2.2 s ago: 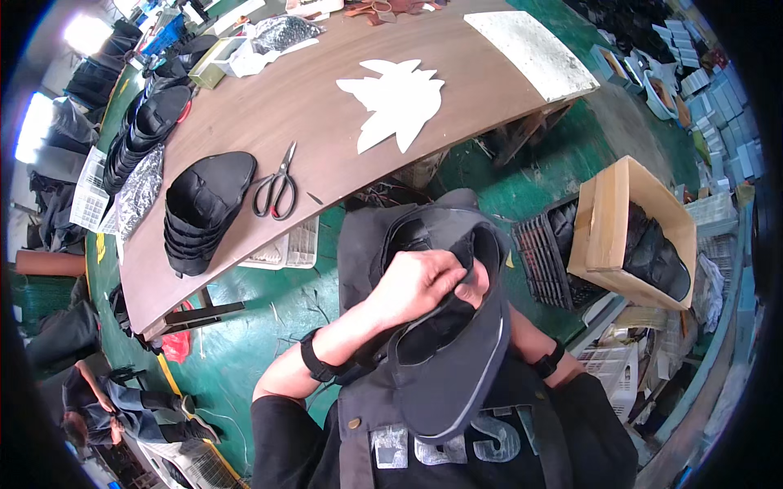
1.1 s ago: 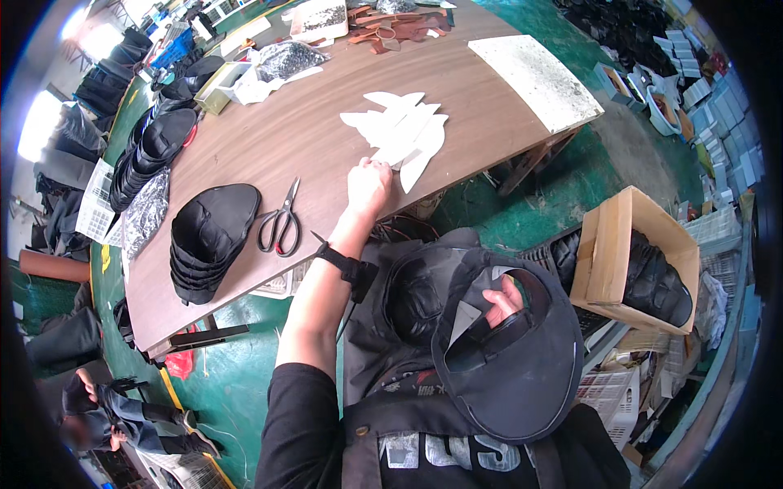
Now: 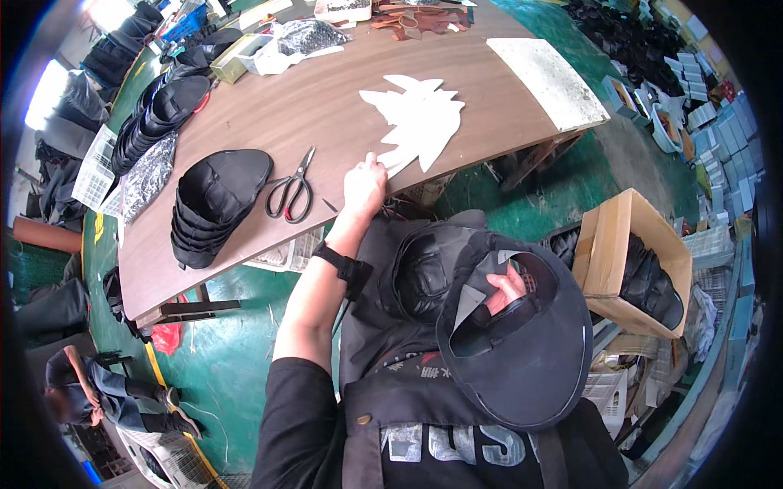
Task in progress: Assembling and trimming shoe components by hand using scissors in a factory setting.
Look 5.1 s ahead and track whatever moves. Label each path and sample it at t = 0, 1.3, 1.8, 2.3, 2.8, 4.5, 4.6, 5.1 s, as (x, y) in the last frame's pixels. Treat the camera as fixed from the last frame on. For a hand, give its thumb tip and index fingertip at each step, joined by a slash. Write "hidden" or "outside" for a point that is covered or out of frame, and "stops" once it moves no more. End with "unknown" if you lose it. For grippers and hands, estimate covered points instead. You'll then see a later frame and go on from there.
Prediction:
black shoe upper: (515, 333) (511, 333) (506, 335) (511, 335) (505, 339) (485, 349) (483, 347) (256, 134)
white crescent insert: (394, 159) (344, 128) (444, 232) (448, 276) (447, 277) hidden hidden hidden
left hand: (379, 176)/(377, 175) (329, 142)/(325, 141) (437, 229)/(431, 234) (443, 274)/(432, 271) (443, 270)/(436, 265) (424, 280)/(445, 248) (436, 316)/(465, 298) (243, 188)/(246, 180)
right hand: (490, 280)/(487, 258) (486, 279)/(481, 256) (491, 282)/(481, 258) (471, 292)/(461, 266) (470, 287)/(465, 270) (468, 270)/(465, 251) (464, 270)/(462, 256) (505, 262)/(503, 251)

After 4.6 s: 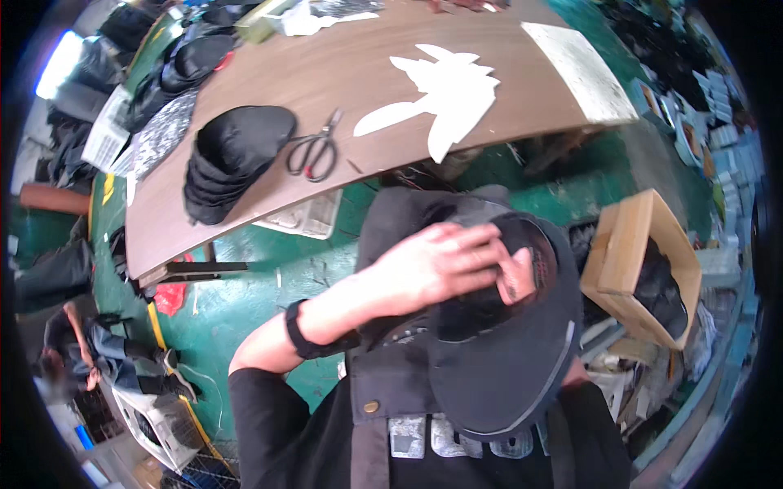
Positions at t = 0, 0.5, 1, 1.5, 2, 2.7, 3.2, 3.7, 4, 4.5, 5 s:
black-handled scissors: (317, 148) (317, 148) (317, 148) (317, 148) (317, 148) (323, 139) (431, 245) (443, 258) stops
black shoe upper: (504, 325) (287, 82) (252, 130) stops
black shoe upper: (455, 251) (455, 251) (475, 248) (517, 254) (522, 309) (526, 320) (529, 316) (513, 325) (508, 324) (495, 336) (491, 340)
left hand: (461, 287)/(493, 271) (266, 137)/(270, 128) (311, 189)/(315, 169) (423, 247)/(419, 224) (436, 246)/(445, 243) (311, 160)/(305, 145) (402, 268)/(409, 234) (404, 284)/(421, 245) (400, 286)/(416, 252) (399, 287)/(415, 256) (401, 285)/(420, 250)
right hand: (489, 244)/(487, 230) (527, 243)/(526, 232) (519, 236)/(521, 226) (563, 254)/(546, 218) (522, 268)/(501, 249) (519, 232)/(500, 232) (538, 234)/(524, 230) (525, 238)/(512, 233) (520, 239)/(504, 236) (512, 251)/(491, 245) (514, 252)/(485, 243)

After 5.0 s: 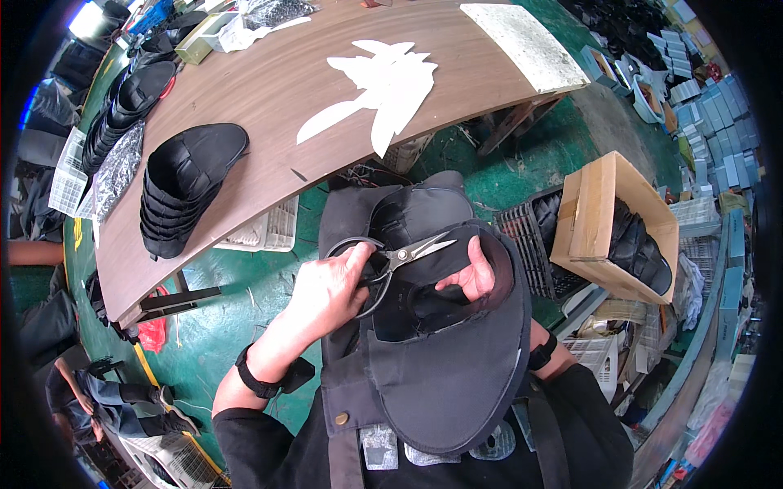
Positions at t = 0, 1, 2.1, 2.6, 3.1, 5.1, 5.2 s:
black-handled scissors: (391, 259) (389, 263) (391, 265) (259, 155) (249, 162) stops
black shoe upper: (451, 335) (453, 343) (456, 347) (496, 323) (483, 324) (497, 301) (495, 305)
white crescent insert: hidden hidden hidden (377, 133) (377, 133) (338, 110) (342, 115)
left hand: (359, 290)/(370, 251) (358, 288)/(371, 250) (367, 287)/(378, 256) (266, 168)/(251, 159) (422, 237)/(421, 246) (336, 126)/(332, 132) (329, 130)/(323, 133)
right hand: (472, 236)/(442, 231) (468, 242)/(438, 236) (460, 245)/(432, 241) (471, 233)/(449, 235) (441, 244)/(437, 261) (472, 251)/(471, 231) (469, 250)/(470, 230)

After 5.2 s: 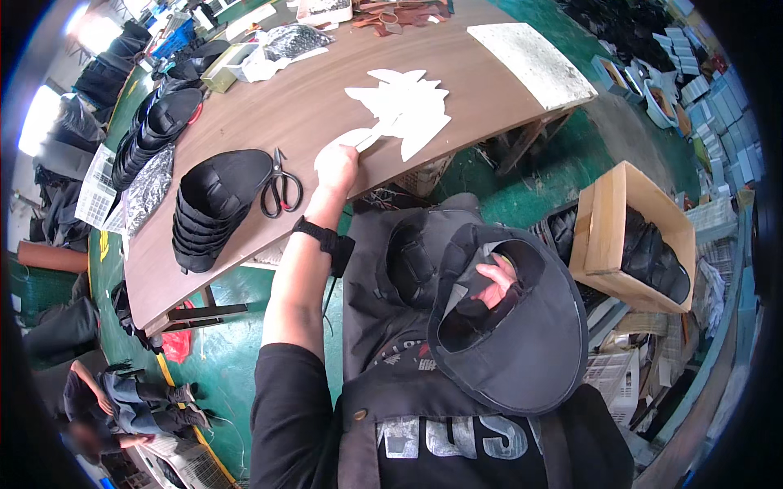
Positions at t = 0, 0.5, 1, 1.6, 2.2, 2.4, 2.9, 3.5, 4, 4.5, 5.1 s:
black shoe upper: (508, 320) (507, 318) (510, 316) (492, 327) (499, 321) (500, 323) (485, 333) (500, 335) (491, 336) (493, 336) (511, 332)
white crescent insert: (363, 143) (332, 120) (444, 259) (440, 263) (439, 273) (437, 274) (431, 286) (431, 294) (443, 277) (442, 276) (464, 260)
left hand: (352, 157)/(346, 159) (322, 135)/(317, 137) (438, 258)/(421, 259) (435, 265)/(424, 265) (444, 267)/(439, 254) (450, 263)/(442, 238) (449, 272)/(436, 262) (455, 276)/(438, 265) (442, 284)/(422, 284) (447, 280)/(424, 280) (451, 291)/(440, 285)
right hand: (482, 267)/(485, 249) (474, 268)/(472, 252) (468, 271)/(456, 255) (467, 274)/(454, 262) (460, 281)/(447, 270) (457, 285)/(444, 273) (454, 299)/(441, 287) (456, 307)/(444, 295) (458, 292)/(445, 282) (472, 296)/(464, 285) (472, 269)/(465, 261)

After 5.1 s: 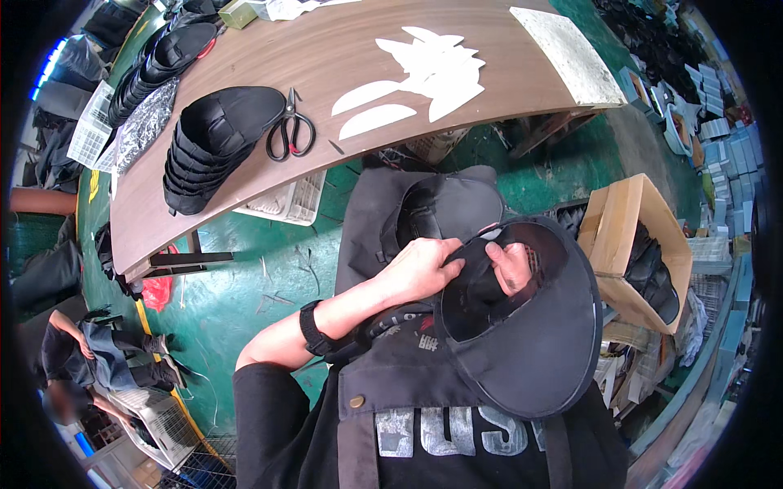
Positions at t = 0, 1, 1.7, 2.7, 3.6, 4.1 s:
black-handled scissors: (290, 126) (290, 126) (290, 126) (290, 126) (377, 227) (404, 240)
black shoe upper: (519, 317) (229, 88) (228, 106) stops
black shoe upper: (443, 211) (443, 211) (476, 219) (522, 290) (490, 276) (477, 288)
left hand: (465, 265)/(453, 256) (209, 137)/(212, 135) (413, 230)/(419, 225) (370, 144)/(368, 142) (361, 260)/(357, 227) (372, 274)/(378, 230)
right hand: (490, 245)/(481, 235) (506, 215)/(519, 192) (529, 225)/(530, 192) (486, 218)/(471, 213) (509, 194)/(500, 200) (500, 196)/(494, 199)

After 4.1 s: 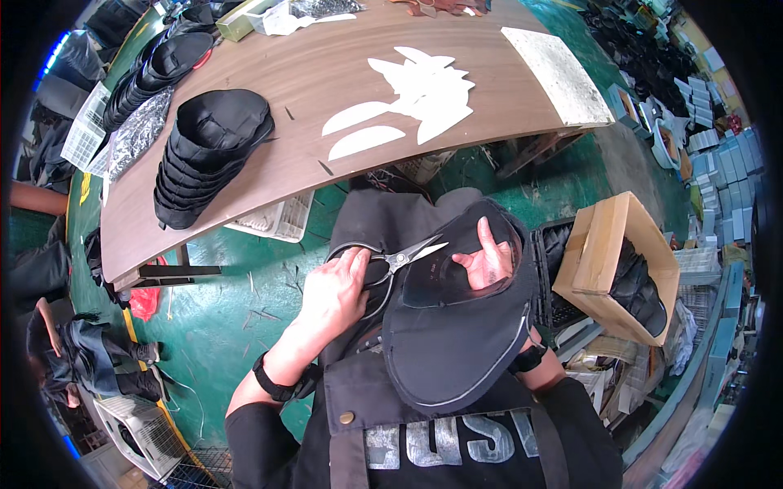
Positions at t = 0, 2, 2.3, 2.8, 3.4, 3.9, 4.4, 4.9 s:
black-handled scissors: (391, 263) (392, 269) (396, 267) (400, 266) (405, 263) (406, 265) (376, 236) (283, 148)
black shoe upper: (462, 311) (456, 334) (445, 338) (461, 345) (454, 348) (445, 351) (485, 341) (501, 334)
left hand: (360, 295)/(366, 252) (358, 297)/(370, 255) (361, 296)/(373, 255) (362, 292)/(377, 250) (365, 286)/(383, 241) (369, 283)/(390, 243) (366, 263)/(365, 238) (286, 162)/(269, 156)
right hand: (487, 220)/(480, 223) (495, 236)/(453, 236) (494, 239)/(439, 241) (493, 247)/(442, 240) (488, 252)/(436, 243) (474, 256)/(423, 250) (488, 249)/(437, 258) (456, 280)/(458, 271)

